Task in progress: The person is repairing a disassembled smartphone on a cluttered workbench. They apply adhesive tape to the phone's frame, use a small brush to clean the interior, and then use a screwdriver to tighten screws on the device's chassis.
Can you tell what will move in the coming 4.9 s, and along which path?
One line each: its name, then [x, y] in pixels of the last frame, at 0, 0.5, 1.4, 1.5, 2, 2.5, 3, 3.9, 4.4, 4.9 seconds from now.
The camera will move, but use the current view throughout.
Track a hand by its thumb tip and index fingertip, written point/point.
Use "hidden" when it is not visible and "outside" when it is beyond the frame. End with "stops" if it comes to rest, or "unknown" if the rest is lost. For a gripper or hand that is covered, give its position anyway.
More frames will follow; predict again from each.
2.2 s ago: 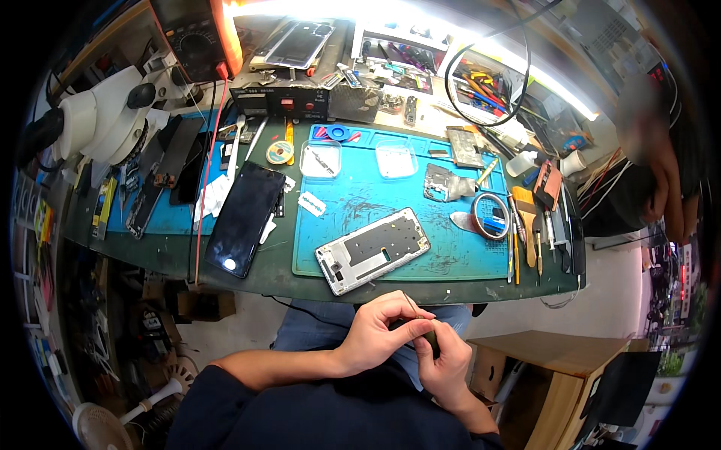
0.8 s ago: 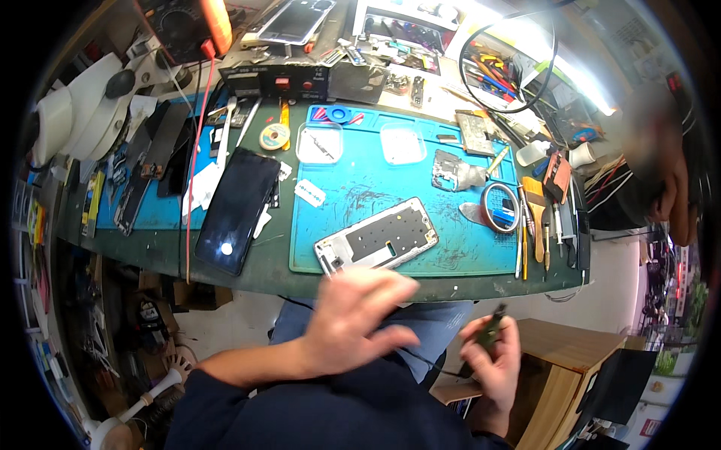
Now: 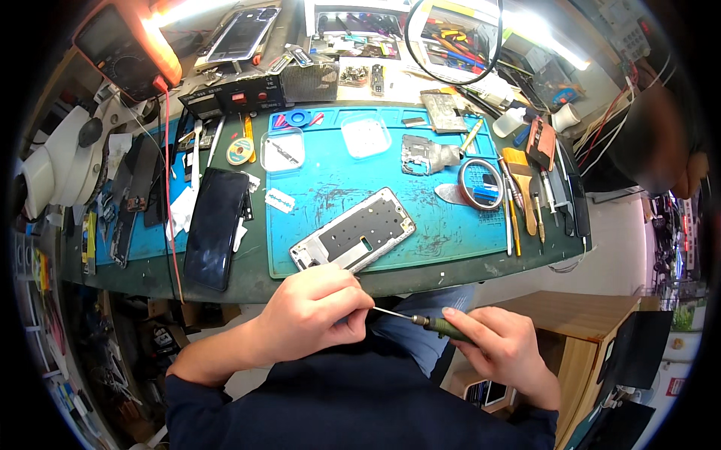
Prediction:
silver and black smartphone frame: [353, 234] [353, 234] [362, 250] [361, 252] [362, 260] stops
green rotary tool with thin metal tip: [453, 330] [466, 344] [487, 250] [484, 249] [479, 251] [479, 250] [480, 252] [482, 259] [478, 247] [480, 249]
left hand: [356, 308]/[364, 306] [336, 283]/[340, 277] [327, 277]/[366, 233] [326, 278]/[364, 233] [328, 287]/[363, 241] [330, 288]/[364, 243] unknown
right hand: [460, 340]/[447, 312] [479, 354]/[470, 327] [515, 272]/[497, 242] [514, 270]/[493, 241] [510, 272]/[485, 241] [510, 277]/[485, 240] [511, 277]/[485, 242] [521, 288]/[498, 241] [510, 274]/[480, 240] [507, 276]/[482, 242]

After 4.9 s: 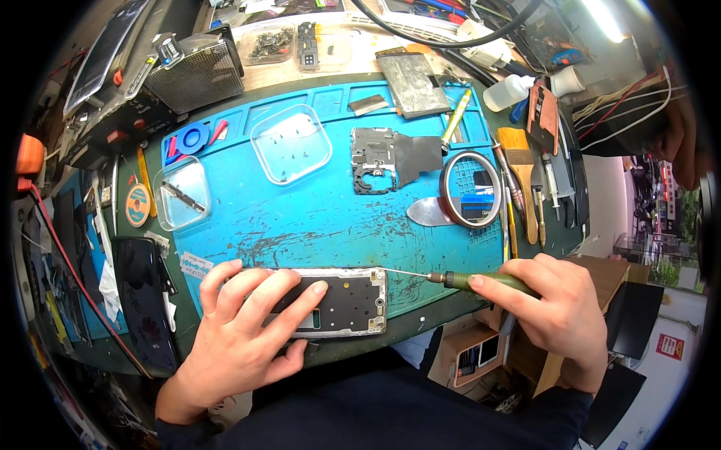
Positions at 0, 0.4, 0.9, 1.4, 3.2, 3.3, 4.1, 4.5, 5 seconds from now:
silver and black smartphone frame: [321, 304] [322, 303] [305, 291] [307, 291] [308, 296] [308, 296] [310, 294] [313, 297] [317, 297]
green rotary tool with thin metal tip: [471, 282] [472, 283] [468, 281] [463, 292] [454, 292] [454, 292] [407, 289] [390, 286] [393, 289]
left hand: [289, 344]/[316, 294] [295, 345]/[315, 293] [347, 350]/[356, 295] [346, 341]/[356, 294] [347, 338]/[355, 295] [348, 338]/[355, 295] [349, 336]/[356, 293] [353, 334]/[357, 298] [357, 333]/[359, 299]
right hand: [503, 313]/[475, 280] [504, 314]/[474, 281] [505, 313]/[468, 281] [504, 328]/[463, 293] [497, 328]/[453, 290] [494, 327]/[451, 290] [465, 321]/[403, 286] [453, 316]/[385, 283] [454, 323]/[386, 287]

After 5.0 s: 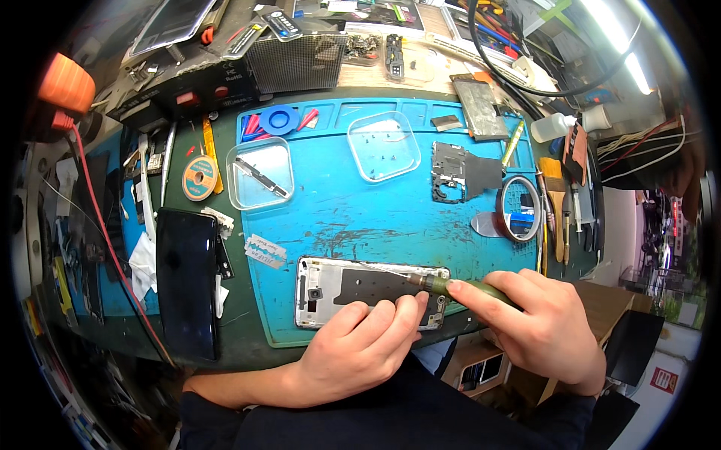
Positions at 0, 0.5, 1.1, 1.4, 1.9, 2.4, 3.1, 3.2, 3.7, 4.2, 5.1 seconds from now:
silver and black smartphone frame: [373, 294] [372, 293] [372, 294] [372, 293] [370, 293] [400, 310] [308, 317] [307, 319] [308, 323] stops
green rotary tool with thin metal tip: [453, 288] [448, 288] [446, 289] [437, 284] [490, 265] [478, 287] [466, 315] [458, 312] [449, 309] [446, 312] [442, 319]
left hand: [406, 330]/[416, 297] [403, 329]/[415, 294] [406, 328]/[412, 296] [406, 331]/[410, 299] [330, 320]/[333, 249] [352, 279]/[318, 173] [334, 278]/[322, 239] [334, 278]/[323, 240] [331, 279]/[318, 240] [334, 282]/[323, 240] [334, 283]/[324, 238]
right hand: [498, 323]/[452, 285] [491, 322]/[450, 287] [487, 321]/[445, 288] [473, 319]/[437, 284] [466, 288]/[478, 260] [440, 314]/[453, 292] [468, 331]/[472, 304] [463, 330]/[465, 304] [459, 329]/[455, 298] [466, 326]/[450, 304] [462, 331]/[444, 312]

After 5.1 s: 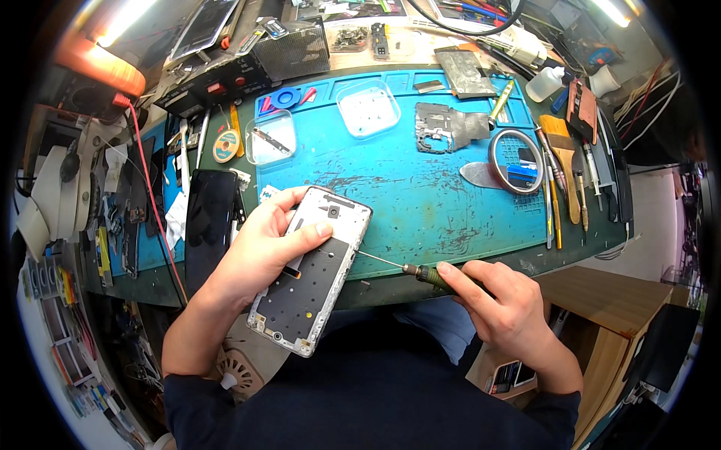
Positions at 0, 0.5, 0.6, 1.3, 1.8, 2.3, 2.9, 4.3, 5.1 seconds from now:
green rotary tool with thin metal tip: [444, 278] [443, 282] [438, 286] [441, 284] [436, 293] [437, 297] [428, 321] [427, 327] [428, 318]
right hand: [468, 296]/[442, 266] [468, 301]/[440, 273] [466, 302]/[438, 274] [463, 303]/[437, 276] [459, 305]/[432, 283] [459, 308]/[429, 288] [449, 328]/[418, 314] [449, 335]/[417, 321] [450, 329]/[418, 313]

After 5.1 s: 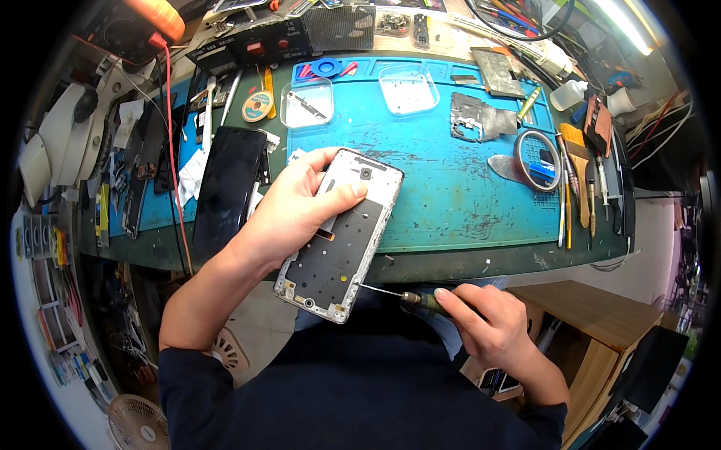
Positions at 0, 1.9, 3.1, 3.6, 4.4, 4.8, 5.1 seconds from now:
green rotary tool with thin metal tip: [442, 303] [465, 257] [461, 266] [461, 267] [455, 280] [453, 283] [451, 287]
right hand: [461, 317]/[435, 295] [479, 282]/[469, 243] [473, 290]/[463, 257] [472, 291]/[463, 259] [473, 295]/[453, 267] [471, 295]/[450, 270] [470, 298]/[445, 276]

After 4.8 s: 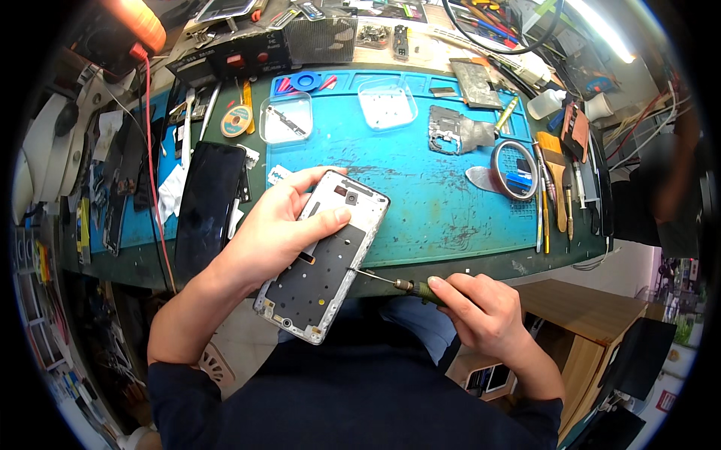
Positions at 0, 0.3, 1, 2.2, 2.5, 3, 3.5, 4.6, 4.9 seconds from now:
silver and black smartphone frame: [322, 256] [324, 254] [324, 254] [343, 232] [356, 220] stops
green rotary tool with thin metal tip: [434, 292] [432, 297] [436, 289] [485, 291] [484, 290] [457, 341] [519, 316] [500, 262] [503, 262]
left hand: [351, 212]/[349, 175] [350, 209]/[350, 175] [349, 208]/[349, 173] [362, 192]/[365, 146] [374, 190]/[384, 156] [381, 321]/[388, 319] [400, 345]/[378, 340] [252, 319]/[248, 315] [258, 322]/[264, 313]
right hand: [452, 302]/[430, 281] [451, 306]/[426, 286] [450, 301]/[432, 278] [463, 309]/[482, 272] [473, 306]/[488, 272] [456, 353]/[457, 325] [510, 332]/[520, 298] [511, 286]/[504, 249] [516, 283]/[506, 247]

